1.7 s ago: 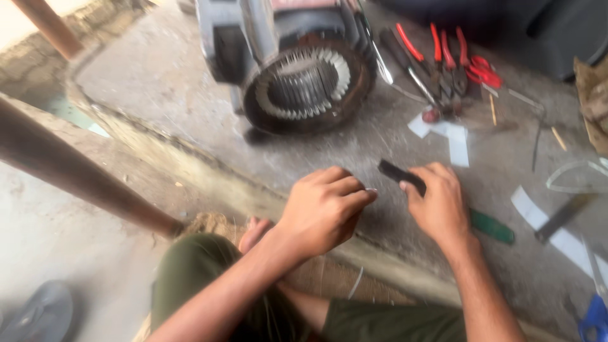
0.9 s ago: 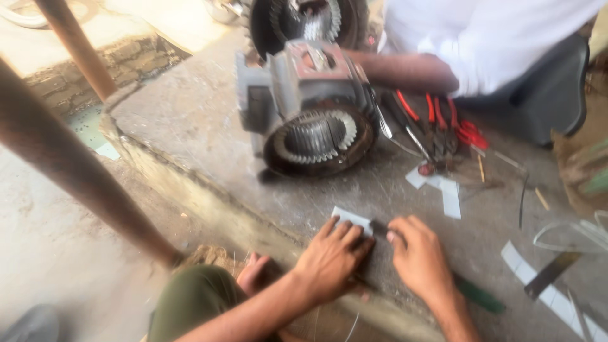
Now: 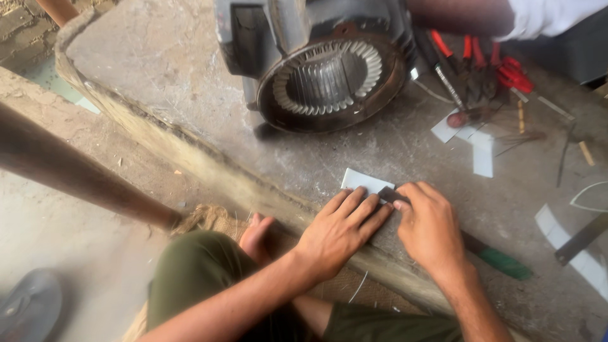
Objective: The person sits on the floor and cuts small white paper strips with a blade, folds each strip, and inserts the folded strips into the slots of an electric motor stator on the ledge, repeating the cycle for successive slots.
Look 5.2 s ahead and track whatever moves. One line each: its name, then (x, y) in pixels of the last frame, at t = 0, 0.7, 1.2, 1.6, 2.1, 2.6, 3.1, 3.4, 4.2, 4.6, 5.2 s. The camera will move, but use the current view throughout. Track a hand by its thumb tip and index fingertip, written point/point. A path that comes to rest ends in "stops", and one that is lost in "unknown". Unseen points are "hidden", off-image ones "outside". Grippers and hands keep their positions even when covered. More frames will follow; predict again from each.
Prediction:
flat dark blade with green handle: (456, 234) (453, 215) (447, 203) (445, 204) (450, 216) (469, 228) (470, 226) (513, 260) (519, 260) (514, 259) (470, 228)
left hand: (345, 242)/(386, 202) (347, 240)/(388, 201) (351, 238)/(390, 201) (350, 238)/(390, 203) (343, 232)/(374, 204) (341, 237)/(378, 198) (349, 235)/(381, 203) (370, 246)/(382, 211) (335, 210)/(379, 199) (378, 239)/(380, 193) (364, 239)/(394, 204)
right hand: (401, 203)/(399, 195) (402, 183)/(398, 173) (401, 175)/(398, 166) (400, 179)/(396, 170) (407, 198)/(397, 187) (413, 199)/(407, 189) (414, 190)/(411, 181) (451, 215)/(449, 203) (446, 218)/(445, 205) (450, 216)/(449, 205) (413, 202)/(408, 190)

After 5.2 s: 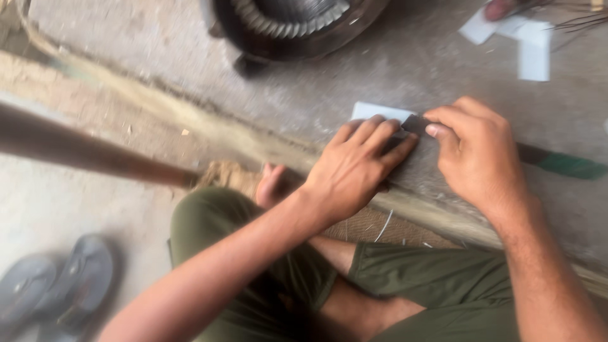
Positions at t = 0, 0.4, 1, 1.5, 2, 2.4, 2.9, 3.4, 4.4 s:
flat dark blade with green handle: (508, 149) (477, 137) (488, 129) (485, 144) (481, 157) (486, 141) (499, 123) (481, 135) (481, 135)
small white paper piece: (383, 119) (392, 122) (393, 121) (392, 122) (392, 122) (397, 122) (403, 144) (400, 146) (367, 122)
left hand: (381, 177)/(413, 133) (381, 173)/(419, 139) (377, 173)/(422, 135) (380, 163)/(399, 140) (378, 167)/(408, 138) (381, 174)/(417, 147) (403, 180)/(402, 175) (360, 120)/(361, 114) (329, 107)/(336, 99)
right hand: (437, 127)/(431, 114) (439, 128)/(434, 123) (441, 107)/(436, 101) (447, 137)/(436, 135) (445, 138)/(438, 129) (449, 121)/(444, 107) (463, 140)/(461, 130) (432, 131)/(427, 123) (348, 119)/(352, 100)

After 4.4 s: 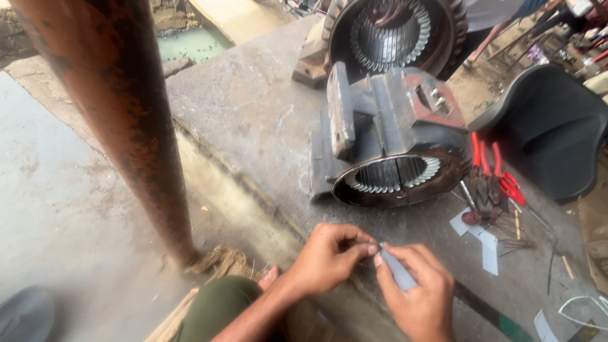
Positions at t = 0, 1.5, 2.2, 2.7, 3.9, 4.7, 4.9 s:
small white paper piece: (398, 270) (415, 207) (417, 203) (420, 207) hidden hidden hidden
left hand: (370, 247)/(375, 242) (375, 240)/(375, 230) (375, 240)/(374, 232) (377, 247)/(376, 237) (377, 253)/(376, 244) stops
right hand: (383, 261)/(389, 249) (405, 197)/(409, 189) (409, 200)/(415, 200) (416, 200)/(418, 195) (412, 198)/(418, 198) (421, 196)/(445, 183) (419, 194)/(443, 179)

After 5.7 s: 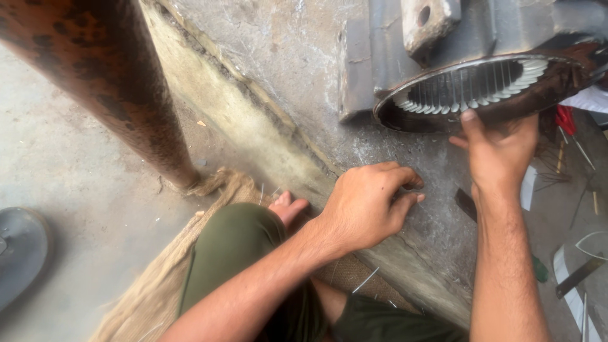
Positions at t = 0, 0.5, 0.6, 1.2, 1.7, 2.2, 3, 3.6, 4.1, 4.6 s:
left hand: (419, 198)/(415, 186) (417, 198)/(412, 185) (417, 199)/(412, 186) (415, 198)/(413, 185) (413, 198)/(409, 184) (446, 167)/(449, 107) (426, 118)/(420, 37) (423, 110)/(414, 37) (398, 131)/(515, 69) unknown
right hand: (466, 115)/(510, 92) (464, 109)/(504, 93) (464, 107)/(505, 91) (464, 110)/(505, 90) (466, 112)/(503, 93) (497, 250)/(505, 235) (419, 302)/(421, 296) unknown

